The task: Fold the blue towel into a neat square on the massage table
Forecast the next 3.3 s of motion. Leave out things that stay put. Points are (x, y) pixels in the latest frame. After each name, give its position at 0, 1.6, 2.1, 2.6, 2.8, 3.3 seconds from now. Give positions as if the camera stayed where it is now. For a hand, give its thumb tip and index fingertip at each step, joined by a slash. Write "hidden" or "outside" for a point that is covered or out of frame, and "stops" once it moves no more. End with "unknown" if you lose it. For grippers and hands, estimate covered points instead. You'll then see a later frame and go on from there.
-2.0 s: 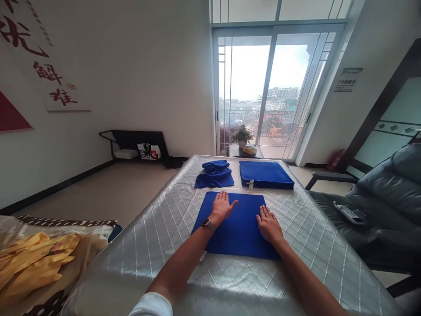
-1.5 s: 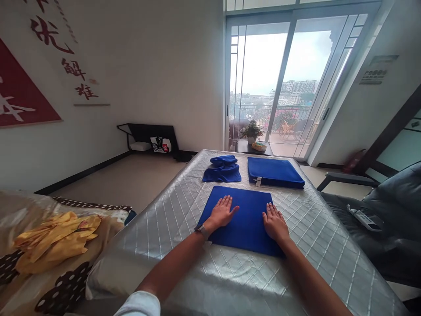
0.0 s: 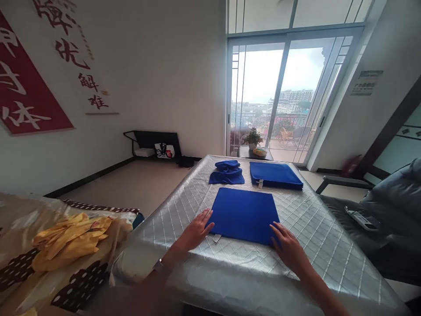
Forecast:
folded blue towel: (243, 214) (245, 202) (264, 190) (281, 180) (281, 140) (276, 166)
left hand: (215, 225)/(215, 214) (208, 226)/(213, 224) unknown

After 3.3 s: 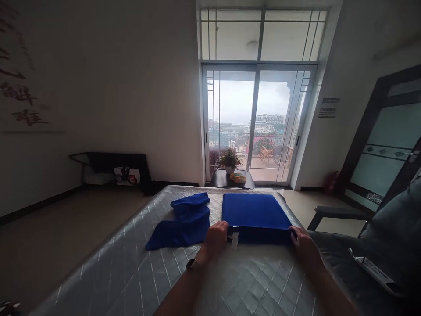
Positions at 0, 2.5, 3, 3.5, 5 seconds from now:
unfolded blue towel: (183, 223) outside outside outside outside
left hand: (224, 232)/(229, 233) outside outside outside/(52, 313) outside

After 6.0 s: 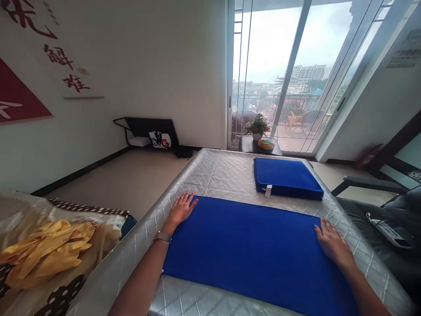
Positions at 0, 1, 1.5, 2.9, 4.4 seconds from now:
right hand: (317, 228)/(322, 220) (277, 221)/(281, 210) (309, 226)/(314, 217) (243, 215)/(248, 205) (312, 225)/(317, 217)

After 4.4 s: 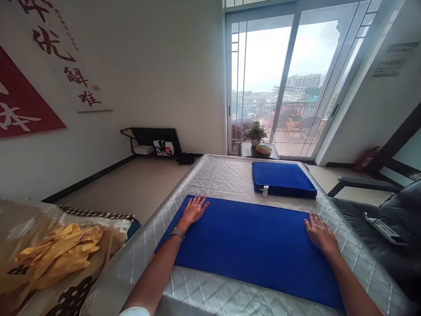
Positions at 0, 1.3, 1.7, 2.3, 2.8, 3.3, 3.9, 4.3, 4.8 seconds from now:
left hand: (209, 205)/(207, 197) (201, 203)/(196, 195) (243, 229)/(241, 215) (191, 228)/(186, 215) (190, 229)/(186, 215) (216, 239)/(215, 220) (183, 249)/(181, 230) (186, 238)/(183, 221) (250, 214)/(248, 205)
right hand: (307, 222)/(312, 214) (304, 225)/(309, 216) (304, 224)/(309, 216) (269, 231)/(272, 218) (307, 259)/(314, 244) (277, 255)/(278, 237) (319, 283)/(317, 263) (320, 267)/(316, 251) (248, 215)/(249, 206)

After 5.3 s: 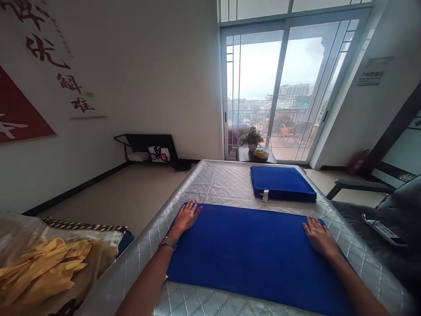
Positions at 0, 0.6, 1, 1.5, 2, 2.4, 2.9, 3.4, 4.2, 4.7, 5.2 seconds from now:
left hand: (202, 209)/(198, 202) (198, 208)/(192, 201) (197, 208)/(193, 201) (198, 209)/(193, 201) (240, 214)/(236, 203) (234, 215)/(230, 205) (199, 208)/(193, 200) (199, 207)/(193, 200) (198, 207)/(193, 200) (218, 209)/(212, 200) (219, 226)/(214, 214)
right hand: (303, 226)/(305, 217) (312, 225)/(316, 218) (244, 218)/(248, 209) (308, 225)/(312, 217) (308, 225)/(312, 216) (308, 226)/(312, 217) (309, 227)/(313, 217) (303, 222)/(307, 214) (294, 224)/(298, 215) (306, 225)/(311, 217) (306, 225)/(311, 217)

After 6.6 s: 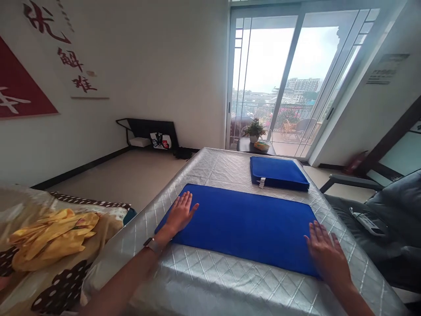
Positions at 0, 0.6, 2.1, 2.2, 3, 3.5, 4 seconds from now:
left hand: (200, 205)/(195, 193) (215, 230)/(215, 212) (185, 225)/(181, 208) (185, 225)/(181, 208) (242, 221)/(241, 206) (188, 202)/(183, 193) (189, 202)/(184, 193)
right hand: (304, 238)/(306, 224) (256, 241)/(260, 225) (282, 238)/(288, 225) (312, 246)/(315, 233) (320, 246)/(318, 234) (312, 239)/(312, 228) (277, 208)/(284, 183)

